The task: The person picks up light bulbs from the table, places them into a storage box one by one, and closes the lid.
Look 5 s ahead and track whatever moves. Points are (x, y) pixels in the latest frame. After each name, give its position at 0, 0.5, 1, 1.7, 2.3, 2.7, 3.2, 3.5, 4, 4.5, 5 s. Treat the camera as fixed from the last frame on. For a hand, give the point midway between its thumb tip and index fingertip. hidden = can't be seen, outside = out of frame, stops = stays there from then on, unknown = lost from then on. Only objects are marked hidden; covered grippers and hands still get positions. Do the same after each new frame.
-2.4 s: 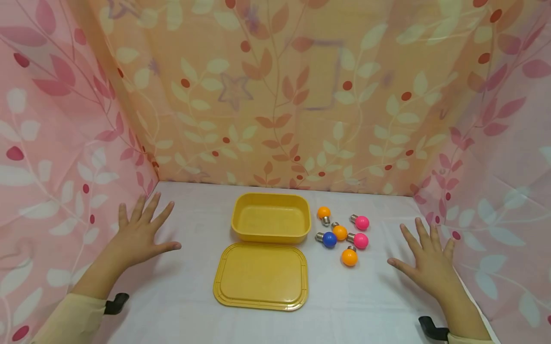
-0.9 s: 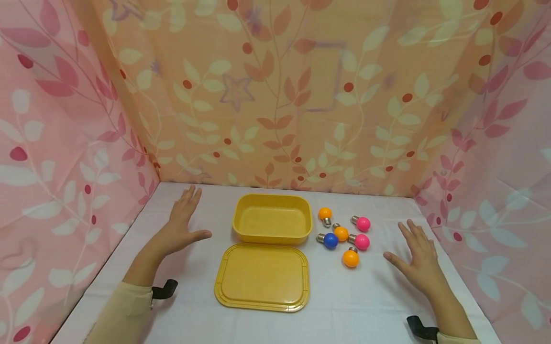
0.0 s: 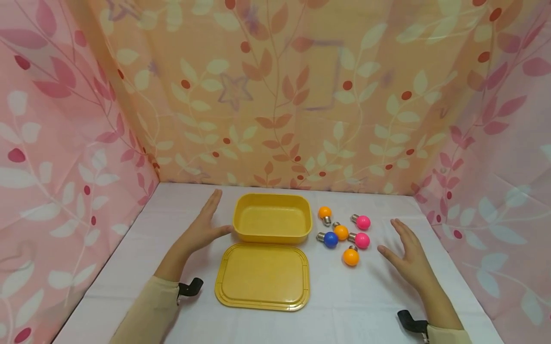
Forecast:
pink light bulb: (362, 241) (362, 241) (362, 241) (362, 241) (362, 241) (361, 240) (361, 240) (363, 240) (368, 232) (362, 222) (352, 211)
left hand: (225, 210) (231, 210) (234, 215) (238, 221) stops
right hand: (385, 235) (384, 234) (382, 233) (373, 233) (368, 238) (365, 240) (364, 240) (367, 240) (373, 233) (367, 223) (356, 211)

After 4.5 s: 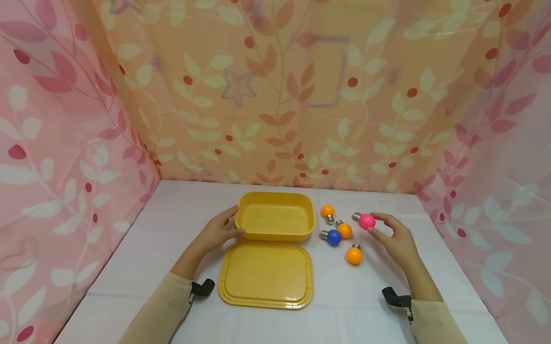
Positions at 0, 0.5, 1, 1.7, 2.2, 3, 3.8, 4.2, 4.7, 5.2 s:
pink light bulb: (366, 221) (356, 209) (339, 198) (317, 188) (300, 184) (273, 191) (259, 204) (257, 209) (261, 207) (261, 207)
right hand: (371, 221) (360, 210) (342, 199) (318, 187) (300, 183) (272, 190) (257, 204) (255, 207) (262, 200) (274, 196)

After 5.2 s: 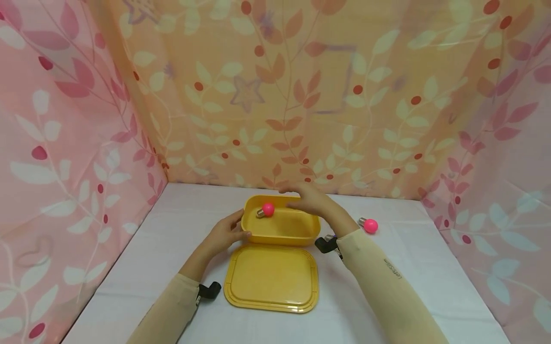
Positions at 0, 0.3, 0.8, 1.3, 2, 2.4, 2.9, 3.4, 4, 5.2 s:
right hand: (281, 199) (290, 201) (305, 209) (326, 224) (357, 244) (364, 244) (366, 251) (362, 255) (359, 260) (359, 260)

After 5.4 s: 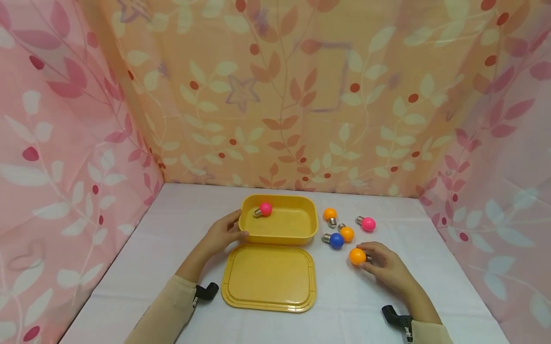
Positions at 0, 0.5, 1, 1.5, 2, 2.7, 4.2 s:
orange light bulb: (359, 256) (356, 247) (350, 235) (341, 220) (323, 205) (302, 196) (264, 210)
right hand: (358, 257) (356, 248) (350, 236) (339, 222) (322, 207) (300, 198) (262, 210)

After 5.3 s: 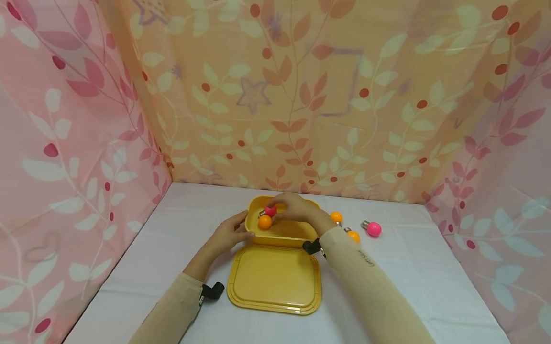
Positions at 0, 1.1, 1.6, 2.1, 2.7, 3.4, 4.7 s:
right hand: (269, 215) (305, 217) (323, 227) (336, 235) (346, 236) (346, 240) (340, 246)

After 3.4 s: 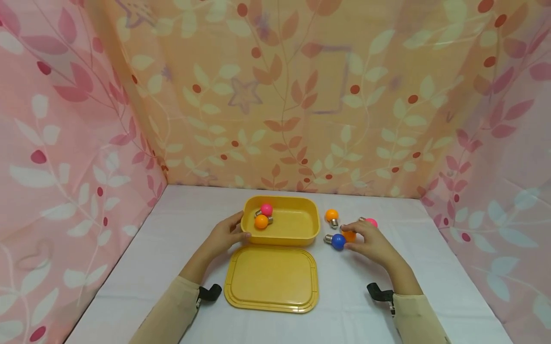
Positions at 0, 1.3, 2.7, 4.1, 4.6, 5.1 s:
blue light bulb: (337, 242) (335, 242) (335, 220) (297, 197) (286, 202) (282, 207)
right hand: (342, 238) (336, 243) (337, 222) (299, 198) (288, 201) (282, 207)

